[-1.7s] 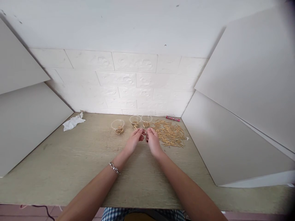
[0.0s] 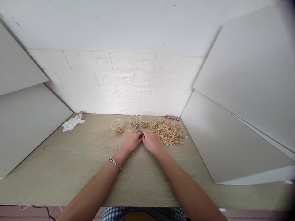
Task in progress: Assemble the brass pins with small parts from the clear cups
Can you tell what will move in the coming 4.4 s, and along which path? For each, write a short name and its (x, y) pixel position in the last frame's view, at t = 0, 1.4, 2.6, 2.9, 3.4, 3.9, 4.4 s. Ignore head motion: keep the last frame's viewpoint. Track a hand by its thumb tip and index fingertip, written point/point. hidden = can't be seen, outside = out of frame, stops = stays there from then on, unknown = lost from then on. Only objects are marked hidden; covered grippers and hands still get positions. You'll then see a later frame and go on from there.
left hand: (142, 137)/(144, 139) (141, 138)/(142, 139) (146, 120)/(147, 120) (145, 124)/(146, 123) (146, 124)/(146, 121) (148, 115)/(150, 116) (143, 130)/(143, 127)
right hand: (144, 135)/(143, 137) (145, 137)/(142, 137) (145, 138)/(143, 139) (145, 138)/(143, 138) (144, 137)/(143, 139) (144, 136)/(144, 138) (148, 131)/(145, 129)

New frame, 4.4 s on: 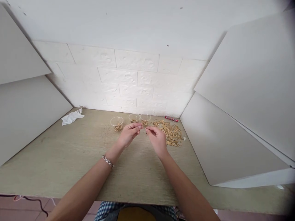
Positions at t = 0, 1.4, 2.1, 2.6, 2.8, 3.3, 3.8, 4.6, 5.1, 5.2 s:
brass pin: (146, 128) (144, 131) (144, 132) (144, 131) (144, 132) (144, 130) (141, 136) (141, 136) stops
left hand: (143, 128)/(143, 126) (143, 130)/(144, 130) (142, 131)/(143, 133) (143, 131)/(143, 133) (142, 132)/(143, 134) (143, 131)/(145, 131) (143, 138)/(144, 140) stops
right hand: (148, 129)/(145, 128) (146, 133)/(144, 133) (145, 133)/(144, 135) (144, 133)/(144, 136) (145, 134)/(144, 137) (145, 131)/(144, 133) (142, 136)/(142, 139) (141, 136)/(140, 137) (142, 138)/(141, 140) (143, 139)/(142, 141)

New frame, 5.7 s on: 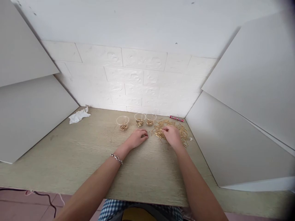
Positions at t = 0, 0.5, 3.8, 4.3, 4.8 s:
left hand: (147, 137)/(148, 138) (149, 133)/(150, 135) (145, 172)/(150, 163) (123, 117)/(122, 118) (123, 126)/(121, 126)
right hand: (164, 130)/(161, 131) (154, 132)/(151, 131) unknown

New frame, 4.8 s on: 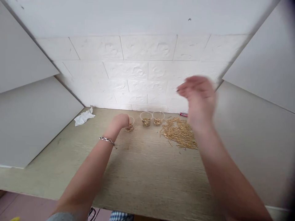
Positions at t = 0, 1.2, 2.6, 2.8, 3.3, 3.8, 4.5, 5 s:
small brass insert: hidden (134, 118) (151, 131) (151, 131) (152, 132) hidden hidden hidden
left hand: (129, 127)/(127, 127) (134, 118)/(131, 122) (154, 131)/(153, 131) (154, 132)/(153, 133) (153, 133)/(154, 134) (153, 134)/(153, 137) stops
right hand: (193, 90)/(186, 78) (146, 117)/(144, 118) (155, 133)/(153, 132) (155, 134)/(153, 134) (156, 136)/(154, 136) (155, 136)/(152, 137) (155, 136)/(153, 135) (155, 135)/(152, 135)

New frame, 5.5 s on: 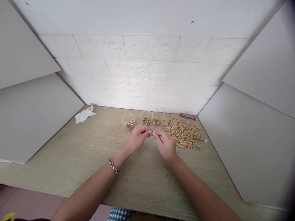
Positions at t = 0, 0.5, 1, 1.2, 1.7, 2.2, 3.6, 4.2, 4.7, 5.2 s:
left hand: (154, 132)/(153, 135) (153, 132)/(153, 135) (155, 132)/(157, 131) (151, 127)/(155, 132) (153, 131)/(151, 137) (154, 132)/(152, 139) (155, 136)/(156, 130) (155, 143)/(157, 130) (154, 147)/(154, 132) (155, 150)/(156, 132)
right hand: (155, 134)/(152, 135) (156, 135)/(153, 136) (158, 134)/(156, 133) (159, 134)/(156, 134) (156, 135)/(154, 137) (155, 135)/(154, 137) (155, 132)/(155, 139) stops

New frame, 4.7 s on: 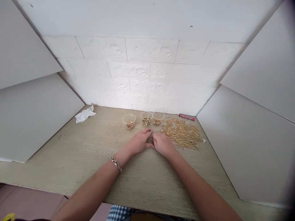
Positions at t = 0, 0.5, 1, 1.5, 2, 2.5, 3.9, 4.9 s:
brass pin: hidden hidden hidden (151, 132) (147, 127) (147, 126) (151, 129) (151, 130)
small brass cap: hidden hidden hidden hidden (155, 113) (153, 126) (152, 129) (152, 129)
left hand: (153, 147)/(153, 132) (154, 150)/(155, 132) (151, 138)/(154, 126) (151, 132)/(151, 134) (150, 126)/(146, 134) (149, 124)/(149, 134) (152, 128)/(152, 132) (151, 130)/(152, 133)
right hand: (154, 138)/(153, 140) (154, 138)/(153, 140) (154, 129)/(154, 135) (156, 120)/(156, 115) (156, 113)/(157, 114) (154, 126)/(153, 130) (153, 130)/(152, 131) (152, 131)/(152, 131)

